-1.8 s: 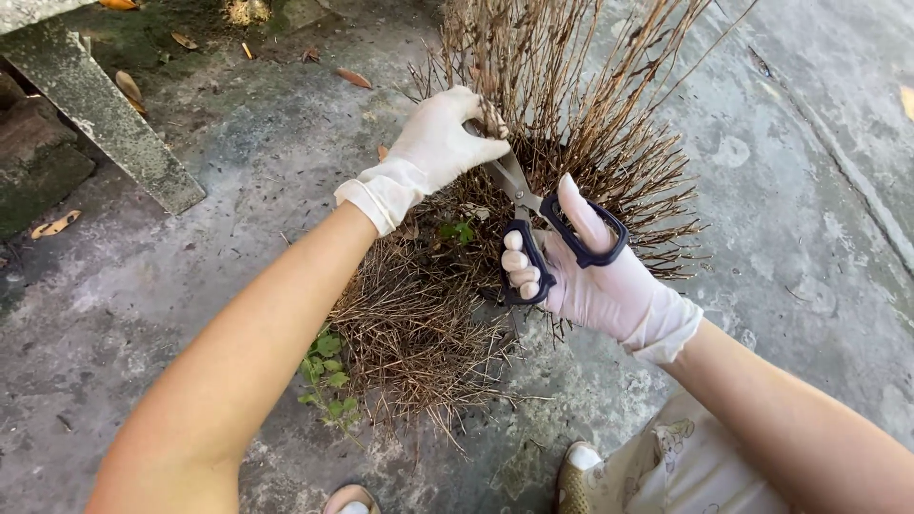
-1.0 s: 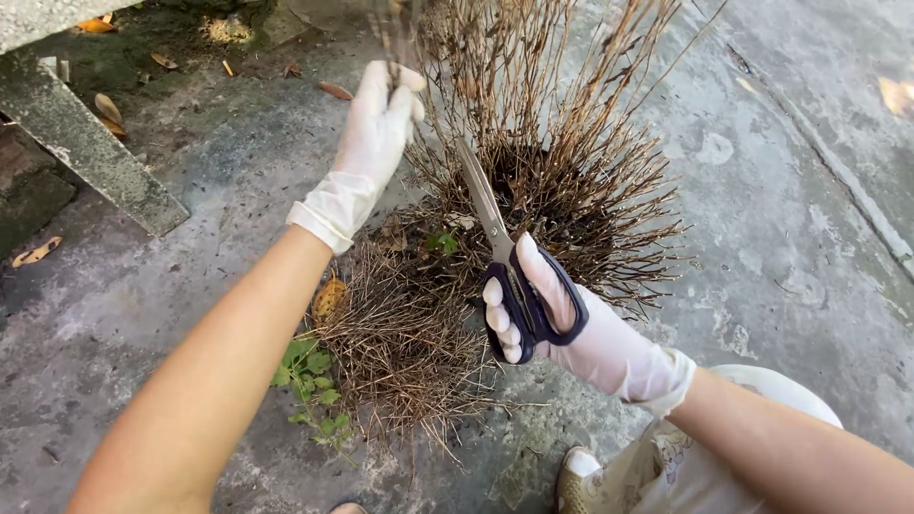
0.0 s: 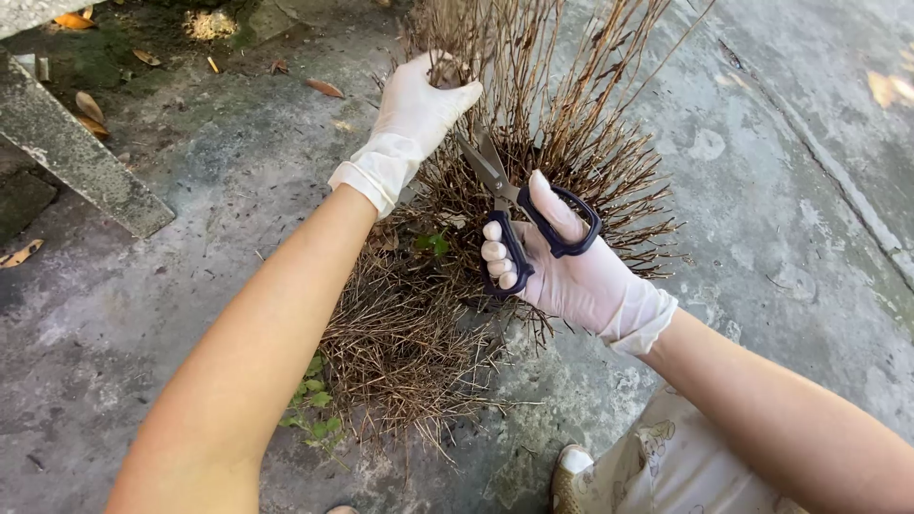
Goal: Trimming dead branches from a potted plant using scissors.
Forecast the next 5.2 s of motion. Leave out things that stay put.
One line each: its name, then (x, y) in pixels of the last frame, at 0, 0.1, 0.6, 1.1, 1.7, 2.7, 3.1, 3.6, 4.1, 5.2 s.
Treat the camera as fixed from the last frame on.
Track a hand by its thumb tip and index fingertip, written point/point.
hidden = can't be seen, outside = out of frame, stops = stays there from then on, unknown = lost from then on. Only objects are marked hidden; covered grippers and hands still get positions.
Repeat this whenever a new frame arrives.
scissors with dark blue handles: (514, 208) (511, 208) (496, 207) (502, 214) (479, 239) (589, 176) (703, 153) (846, 142) (801, 119) (694, 174)
potted plant with dry branches: (526, 186) (526, 186) (526, 186) (526, 186) (526, 186) (526, 186) (526, 186) (526, 186) (558, 209) (546, 207)
bunch of long dry twigs: (451, 64) (456, 68) (443, 70) (448, 68) (351, 92) (381, 247) (376, 246) hidden hidden hidden
left hand: (480, 87)/(460, 68) (481, 91)/(455, 74) (463, 93)/(432, 73) (471, 98)/(453, 92) (381, 102)/(356, 96) (359, 282)/(360, 253) (354, 242)/(361, 234) (374, 201)/(430, 236) (485, 381)/(506, 311) (449, 339)/(454, 293)
right hand: (544, 174)/(493, 235) (534, 174)/(492, 231) (507, 186)/(482, 230) (489, 206)/(498, 242) (502, 209)/(462, 259) (587, 169)/(576, 207) (747, 133)/(707, 202) (911, 112)/(862, 170) (846, 90)/(798, 140) (723, 148)/(683, 190)

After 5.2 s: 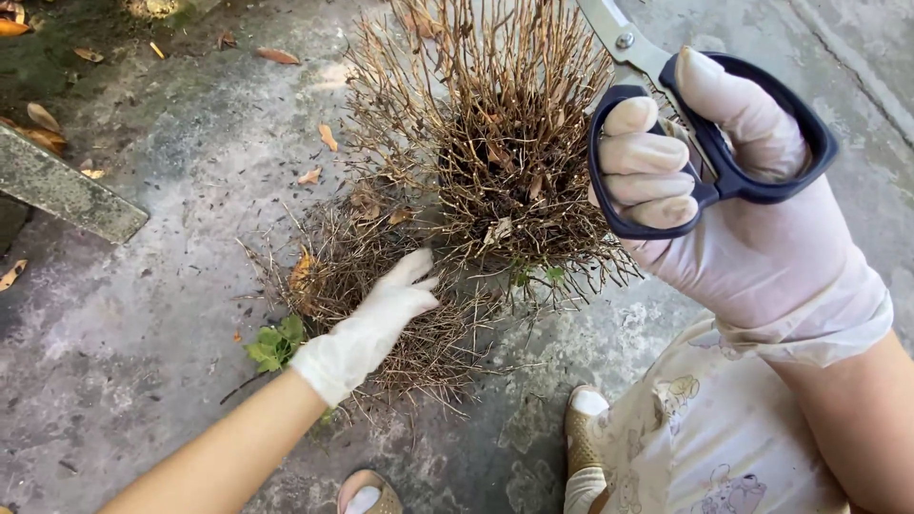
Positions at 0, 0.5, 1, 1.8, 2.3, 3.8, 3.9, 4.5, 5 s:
scissors with dark blue handles: (665, 94) (647, 101) (597, 134) (592, 356) (480, 349) (437, 266) (436, 252) (455, 277) (467, 349)
small bunch of dry twigs: hidden hidden hidden (386, 148) (361, 165) (361, 155) (361, 158) (333, 171) (338, 255)
left hand: (434, 303)/(435, 254) (469, 332)/(474, 333) (419, 355)/(450, 311) (413, 162)/(406, 160) (384, 169)/(383, 174) (387, 159)/(377, 151) (387, 164)/(374, 155) (362, 162)/(359, 166) (355, 273)/(342, 236)
right hand: (701, 53)/(651, 117) (676, 68)/(629, 121) (615, 116)/(577, 172) (623, 333)/(574, 448) (507, 329)/(461, 410) (447, 239)/(423, 304) (437, 231)/(425, 284) (438, 285)/(468, 318) (465, 346)/(478, 398)

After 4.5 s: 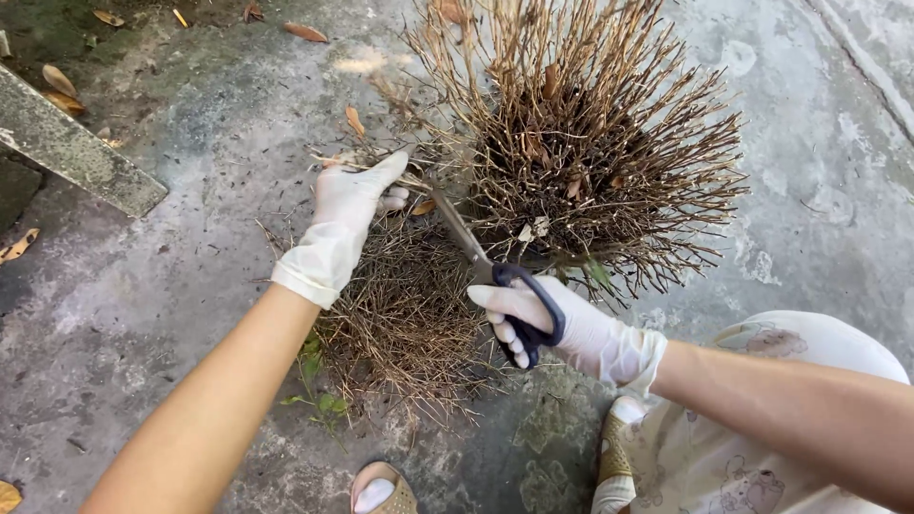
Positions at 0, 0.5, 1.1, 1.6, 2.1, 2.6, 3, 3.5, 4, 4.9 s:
scissors with dark blue handles: (493, 281) (500, 354) (541, 397) (551, 412) (543, 408) (549, 406) (543, 344) (538, 316) (541, 317) (537, 324)
small bunch of dry twigs: (368, 163) (369, 250) hidden hidden hidden hidden hidden hidden hidden hidden
thin dry twigs: hidden hidden hidden (508, 278) (511, 281) (474, 270) (487, 272) (494, 269) (492, 274) (472, 261)
left hand: (399, 156)/(394, 160) (385, 269)/(372, 230) (521, 292)/(503, 281) (523, 302)/(516, 288) (532, 309)/(527, 289) (473, 276)/(476, 275) (482, 285)/(485, 285) (486, 270)/(489, 287) (483, 272)/(478, 290) (463, 267)/(446, 275)
right hand: (476, 288)/(503, 323) (499, 351)/(508, 405) (535, 405)/(542, 440) (543, 420)/(555, 450) (533, 408)/(544, 451) (547, 407)/(538, 459) (536, 361)/(534, 393) (525, 345)/(543, 366) (537, 353)/(545, 363) (527, 361)/(544, 368)

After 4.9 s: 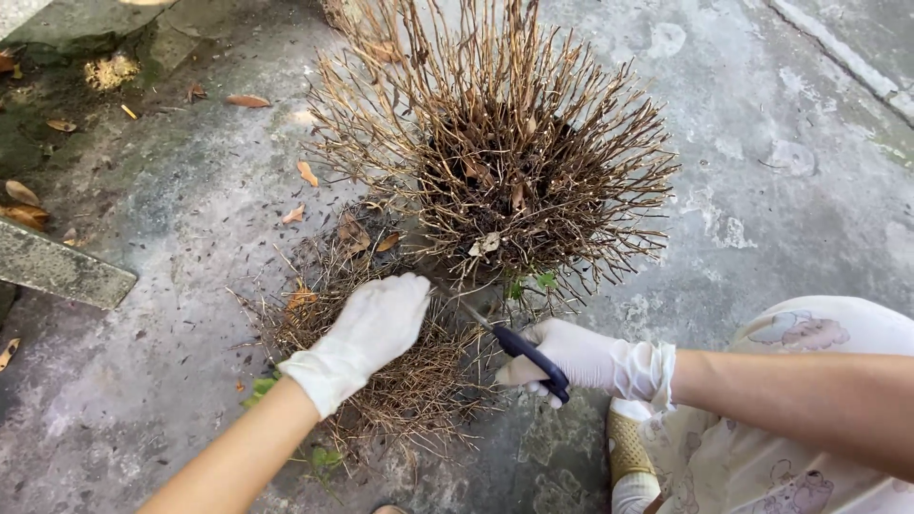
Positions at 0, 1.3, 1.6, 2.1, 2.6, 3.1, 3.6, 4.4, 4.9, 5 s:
scissors with dark blue handles: (506, 338) (550, 286) (553, 354) (536, 379) (467, 323) (419, 272) (406, 257) (409, 265) (424, 283) (430, 299)
thin dry twigs: (434, 288) (371, 66) (352, 105) (345, 247) hidden hidden hidden hidden hidden hidden
bunch of short dry twigs: hidden hidden hidden hidden (345, 155) (332, 174) (341, 175) (338, 192) (304, 204) (297, 230)
left hand: (425, 297)/(412, 307) (450, 82)/(394, 47) (412, 107)/(385, 90) (379, 252)/(388, 240) (381, 173)/(311, 145) (362, 168)/(364, 168) (373, 177)/(373, 182) (370, 191)/(372, 206) (340, 204)/(343, 202) (341, 233)/(344, 232)
right hand: (501, 377)/(521, 381) (585, 244)/(554, 355) (579, 344)/(579, 423) (564, 372)/(569, 450) (498, 290)/(456, 394) (440, 228)/(402, 322) (392, 246)/(396, 286) (394, 268)/(409, 299) (410, 304)/(441, 324) (415, 319)/(444, 338)

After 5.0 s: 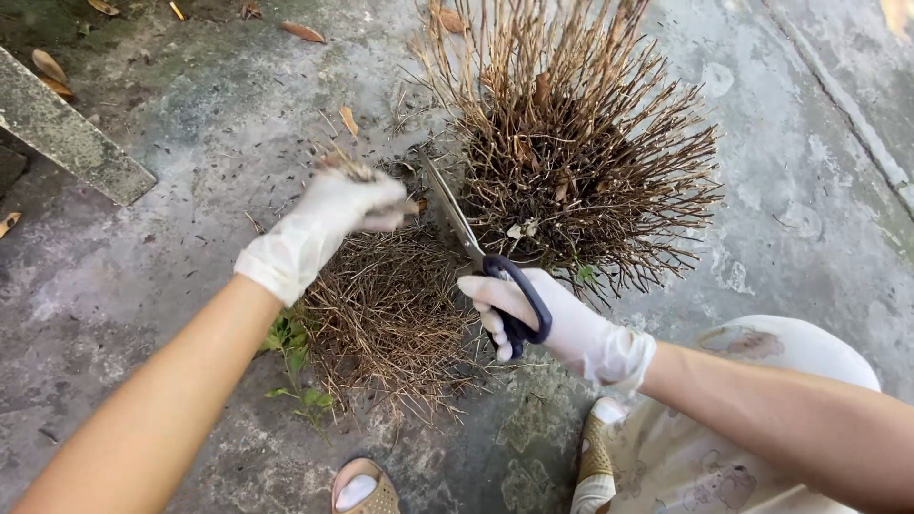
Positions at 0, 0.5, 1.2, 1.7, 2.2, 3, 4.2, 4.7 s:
scissors with dark blue handles: (484, 267) (566, 299) (662, 264) (616, 281) (611, 173) (612, 147) (594, 171) (636, 175)
bunch of long dry twigs: hidden hidden hidden (491, 46) (498, 30) (499, 21) (477, 5) outside
left hand: (397, 185)/(398, 185) (405, 263)/(377, 210) (535, 125)/(515, 128) (541, 101)/(496, 79) (537, 54)/(505, 43) (543, 51)/(522, 16) (525, 29)/(512, 31) outside
right hand: (468, 282)/(488, 308) (550, 304)/(559, 341) (658, 274)/(641, 319) (644, 258)/(602, 335) (651, 142)/(581, 220) (648, 115)/(575, 186) (580, 163)/(599, 203) (660, 151)/(630, 212)

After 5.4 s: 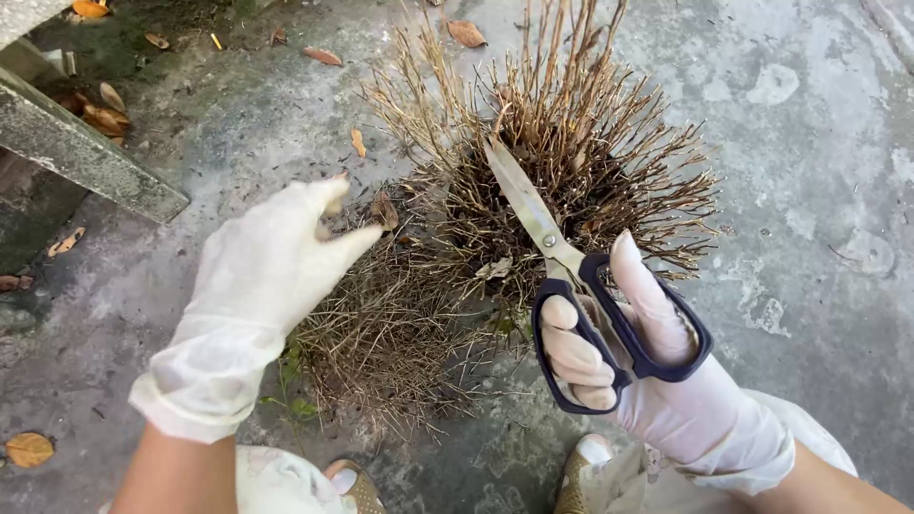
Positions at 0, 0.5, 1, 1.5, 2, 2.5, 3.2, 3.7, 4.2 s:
scissors with dark blue handles: (578, 280) (508, 309) (489, 262) (476, 230) (490, 249) (476, 249) (471, 262) (486, 273) (446, 213)
bunch of pale dry twigs: (426, 114) (426, 114) (422, 102) (420, 115) (399, 104) (380, 117) (357, 114) (328, 119) (320, 111)
left hand: (373, 243)/(334, 189) (461, 163)/(413, 118) (450, 119)/(437, 120) (458, 146)/(456, 136) (446, 126)/(439, 129) (428, 147)/(425, 147) (414, 124)/(405, 129) (383, 131)/(367, 136) (388, 130)/(371, 109)
right hand: (620, 245)/(562, 323) (558, 278)/(467, 368) (535, 232)/(441, 303) (480, 219)/(460, 260) (474, 260)/(481, 286) (483, 231)/(465, 282) (455, 277)/(465, 295) (521, 243)/(442, 327) (450, 197)/(421, 253)

